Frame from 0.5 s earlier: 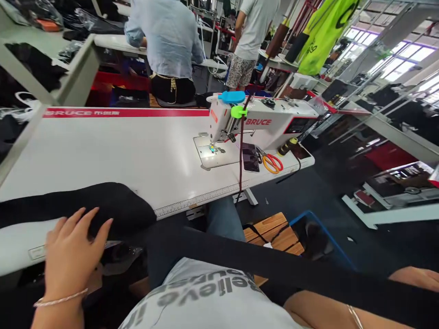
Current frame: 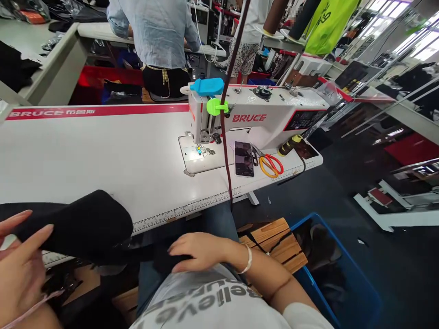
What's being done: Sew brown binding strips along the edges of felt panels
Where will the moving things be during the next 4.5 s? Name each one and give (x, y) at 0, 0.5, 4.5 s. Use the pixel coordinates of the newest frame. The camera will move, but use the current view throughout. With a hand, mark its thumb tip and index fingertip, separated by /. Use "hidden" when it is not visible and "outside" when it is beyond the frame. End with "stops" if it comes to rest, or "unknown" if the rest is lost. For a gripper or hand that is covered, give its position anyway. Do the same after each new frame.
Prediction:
black felt panel: (113, 233) (174, 227) (144, 203)
right hand: (173, 277)/(171, 267) (167, 198)/(162, 212) (189, 210)/(177, 206)

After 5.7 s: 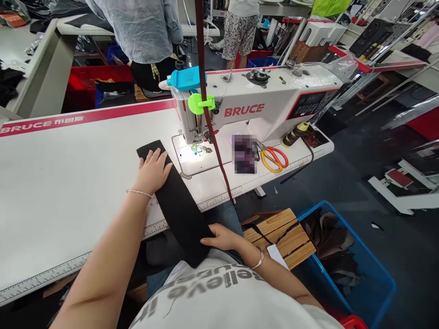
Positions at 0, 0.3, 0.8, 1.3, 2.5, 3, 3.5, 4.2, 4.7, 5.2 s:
black felt panel: (177, 206) (172, 214) (170, 206) (168, 197) (170, 214) stops
long brown binding strip: (217, 151) (219, 153) (211, 165) (204, 170) (191, 194) (191, 194) (208, 194) (218, 191) (220, 207) (221, 204)
left hand: (172, 165)/(169, 155) (172, 180)/(174, 175) (195, 219)/(199, 203) (183, 202)/(189, 202) (162, 198)/(177, 207) (166, 193)/(180, 200) (183, 211)/(180, 193) (177, 204)/(186, 206) (175, 195)/(184, 194) (185, 218)/(189, 194)
right hand: (201, 241)/(199, 241) (229, 209)/(232, 201) (204, 215)/(197, 226) (189, 229)/(177, 233) (273, 219)/(274, 226) outside (272, 248)/(265, 264) (207, 228)/(197, 222) unknown

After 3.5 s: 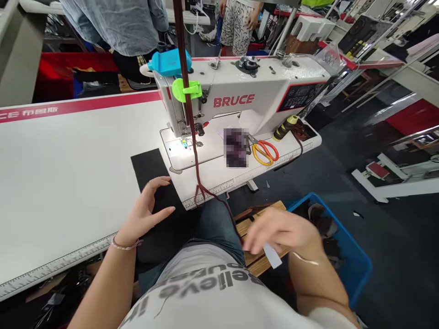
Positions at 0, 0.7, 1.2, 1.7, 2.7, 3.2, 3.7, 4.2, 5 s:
black felt panel: (161, 206) (161, 206) (161, 206) (161, 206) (161, 206) (161, 206) (167, 204) (167, 196) (184, 194)
long brown binding strip: (199, 187) (209, 184) (211, 200) (212, 197) (208, 199) (209, 194) (210, 190) (208, 164) (219, 170)
left hand: (173, 205)/(169, 187) (166, 199)/(176, 201) (164, 189)/(174, 188) (175, 212)/(179, 188) (170, 197)/(181, 195) (171, 198)/(175, 184) (174, 195)/(179, 183) (181, 194)/(181, 185) (190, 176)/(187, 160)
right hand: (261, 237)/(255, 252) (197, 221)/(187, 216) unknown

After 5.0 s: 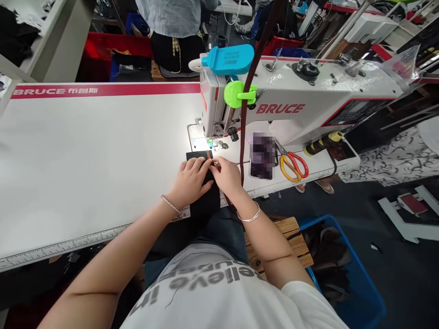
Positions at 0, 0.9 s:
left hand: (212, 180)/(212, 162) (207, 168)/(213, 156)

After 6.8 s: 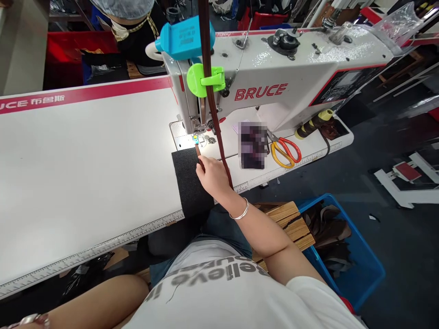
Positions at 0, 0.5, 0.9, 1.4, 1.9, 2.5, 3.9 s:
long brown binding strip: (228, 174) (229, 175) (227, 173) (228, 167) stops

